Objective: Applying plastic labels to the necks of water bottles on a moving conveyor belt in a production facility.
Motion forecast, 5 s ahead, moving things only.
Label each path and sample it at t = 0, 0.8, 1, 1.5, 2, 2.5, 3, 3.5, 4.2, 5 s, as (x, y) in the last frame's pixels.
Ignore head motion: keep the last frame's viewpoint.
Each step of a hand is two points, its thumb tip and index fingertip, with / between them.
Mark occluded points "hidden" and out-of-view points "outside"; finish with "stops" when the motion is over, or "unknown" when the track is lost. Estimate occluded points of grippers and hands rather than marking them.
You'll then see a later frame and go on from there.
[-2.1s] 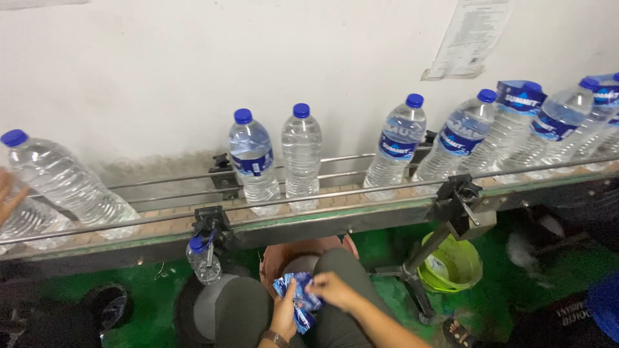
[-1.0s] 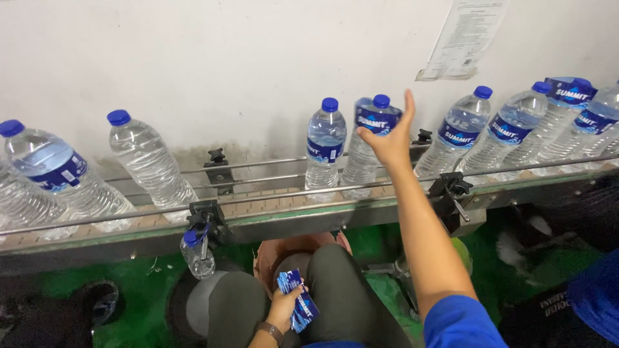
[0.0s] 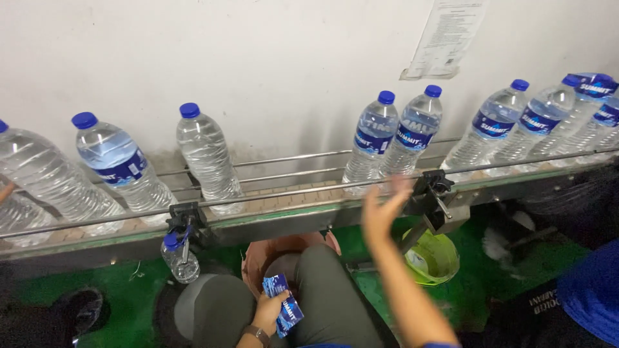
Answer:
blue Summit label sleeve: hidden (267, 276) (305, 102) (305, 116) (346, 147) (589, 97) stops
blue Summit label sleeve: hidden hidden hidden hidden hidden (276, 264) (257, 114) (307, 123) (374, 137) (489, 110)
left hand: (286, 288)/(281, 287) (278, 278)/(284, 290) (281, 293)/(287, 282) (280, 283)/(279, 285) (283, 285)/(280, 282) (276, 276)/(281, 278) (282, 280)/(281, 281) (280, 282)/(279, 281) (283, 286)/(281, 283) (279, 278)/(284, 279)
right hand: (375, 186)/(405, 177) (282, 276)/(283, 276) (312, 115)/(319, 105) (312, 124)/(343, 76) (334, 154)/(389, 123) (284, 259)/(289, 265) (282, 124)/(283, 98) (321, 133)/(366, 92) (365, 141)/(406, 106) (282, 293)/(283, 293)

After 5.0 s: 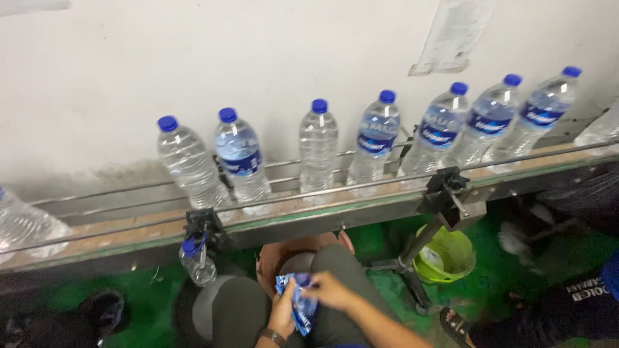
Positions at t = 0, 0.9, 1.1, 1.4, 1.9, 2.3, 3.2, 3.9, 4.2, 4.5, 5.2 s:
small stack of blue labels: (295, 305) (295, 305) (295, 307) (294, 305) (290, 308) (298, 309) (293, 306) (280, 304) (286, 308) (292, 301) (292, 301)
blue Summit label sleeve: (303, 289) (386, 113) (398, 112) (420, 130) (456, 128) (456, 128) (456, 128) (456, 128) hidden hidden hidden
blue Summit label sleeve: hidden hidden hidden hidden (303, 304) (398, 76) (414, 129) (425, 138) stops
blue Summit label sleeve: hidden hidden hidden hidden hidden hidden hidden (278, 296) (283, 301) (250, 242) (263, 120)
right hand: (298, 295)/(299, 296) (376, 118)/(414, 81) (377, 127)/(433, 94) (396, 145)/(454, 111) (296, 289)/(306, 296) (383, 119)/(383, 116) (401, 137)/(458, 110) (288, 289)/(289, 274) (296, 287)/(297, 292) (295, 246)/(287, 247) (309, 145)/(345, 93)

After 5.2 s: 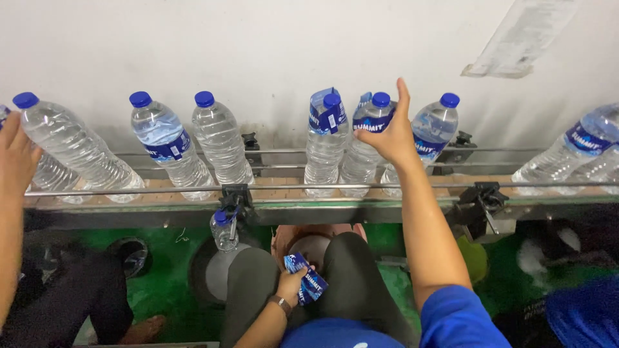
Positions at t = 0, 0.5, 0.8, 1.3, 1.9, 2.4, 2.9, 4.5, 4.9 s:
small stack of blue labels: (306, 278) (309, 278) (308, 279) (293, 264) (304, 279) (307, 283) hidden hidden hidden
blue Summit label sleeve: (373, 119) (415, 142) (448, 144) (501, 150) (501, 150) (501, 150) (501, 150) hidden hidden
blue Summit label sleeve: hidden hidden hidden (328, 258) (367, 125) (405, 146) (595, 142) stops
blue Summit label sleeve: hidden hidden hidden hidden hidden hidden (311, 279) (441, 140) (490, 140)
left hand: (306, 268)/(307, 265) (314, 267)/(316, 266) (312, 265)/(314, 264) (300, 245)/(305, 248) (303, 265)/(307, 261) (301, 267)/(301, 275) (298, 267)/(303, 281) unknown
right hand: (353, 133)/(399, 85) (384, 151)/(441, 117) (402, 150)/(461, 118) (321, 245)/(324, 252) (349, 131)/(356, 98) (373, 155)/(430, 119) (305, 270)/(306, 276) (391, 152)/(468, 108) (334, 237)/(353, 208)

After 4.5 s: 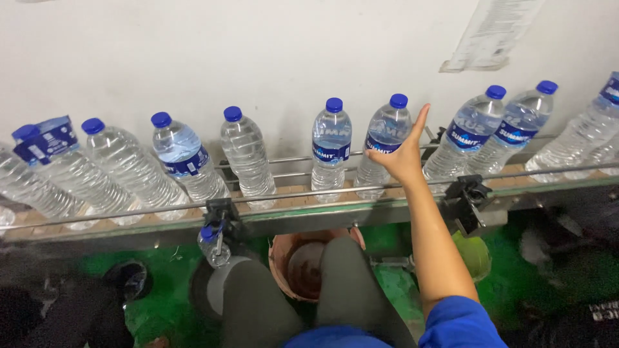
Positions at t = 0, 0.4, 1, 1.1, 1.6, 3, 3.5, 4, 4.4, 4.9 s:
thick stack of blue labels: hidden (166, 326) (292, 269) (290, 272) (240, 186) (309, 257) (323, 269) (322, 272) (318, 267) (317, 295)
blue Summit label sleeve: (385, 142) (427, 139) stops
blue Summit label sleeve: hidden hidden (306, 242) (307, 245) (390, 99) (595, 112) stops
blue Summit label sleeve: hidden hidden hidden hidden hidden (342, 234) (403, 100) (424, 115) (529, 115) (529, 115)
right hand: (368, 152)/(437, 101) (318, 242)/(336, 211) (317, 255)/(317, 263) (321, 246)/(319, 248) (382, 114)/(388, 107) (337, 242)/(336, 245) (381, 117)/(391, 96) (401, 129)/(468, 93) (380, 186)/(422, 161) (394, 146)/(396, 150)

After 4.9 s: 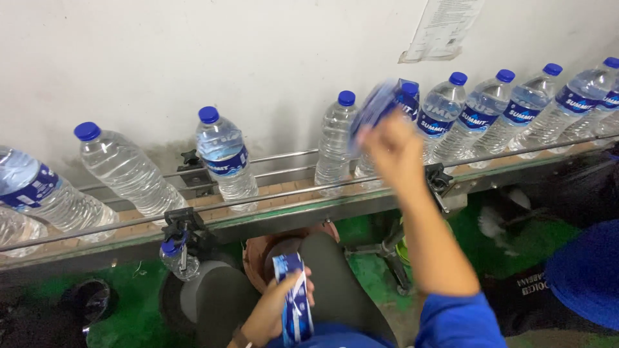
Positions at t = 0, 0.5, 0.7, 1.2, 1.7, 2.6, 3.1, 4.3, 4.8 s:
thick stack of blue labels: (293, 298) (274, 298) (275, 297) (266, 295) (261, 298) (261, 298) (255, 298) (257, 302) (261, 302)
blue Summit label sleeve: (373, 114) (380, 103) (397, 103) (429, 132) (429, 132) (429, 132) (429, 132) hidden hidden
blue Summit label sleeve: hidden hidden hidden hidden (199, 184) (293, 148) (427, 145) stops
blue Summit label sleeve: hidden hidden hidden hidden hidden hidden (250, 286) (269, 151) (325, 153)
left hand: (301, 272)/(310, 273) (283, 280)/(282, 279) (281, 281)/(275, 279) (273, 274)/(263, 273) (263, 282)/(269, 280) (269, 283)/(263, 280) (258, 278)/(252, 279) (259, 284)/(254, 287) (268, 285)/(261, 289)
right hand: (359, 143)/(362, 146) (372, 108)/(407, 69) (378, 115)/(434, 79) (345, 193)/(364, 167) (291, 170)/(298, 174) (314, 141)/(366, 98) (266, 277)/(265, 269) (285, 143)/(337, 97) (319, 188)/(352, 163)

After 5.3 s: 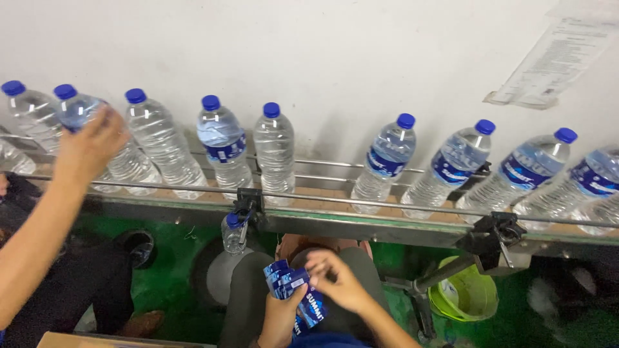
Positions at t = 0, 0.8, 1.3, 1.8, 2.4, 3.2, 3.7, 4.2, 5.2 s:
blue Summit label sleeve: hidden (326, 124) (377, 141) (547, 174) stops
blue Summit label sleeve: hidden hidden hidden hidden (380, 112) (393, 162) (428, 163) stops
blue Summit label sleeve: hidden hidden hidden hidden hidden hidden (299, 280) (392, 104) (430, 173)
left hand: (304, 282)/(301, 280) (292, 284)/(297, 282) (295, 283)/(290, 284) (300, 280)/(293, 280) (290, 285)/(293, 280) (298, 283)/(289, 287) (295, 277)/(293, 282) (296, 290)/(299, 283) (303, 287)/(299, 287)
right hand: (312, 280)/(308, 260) (323, 135)/(330, 104) (357, 146)/(413, 111) (354, 207)/(395, 180) (360, 137)/(360, 134) (372, 161)/(434, 134) (307, 280)/(309, 274) (372, 132)/(377, 124) (410, 170)/(480, 156)

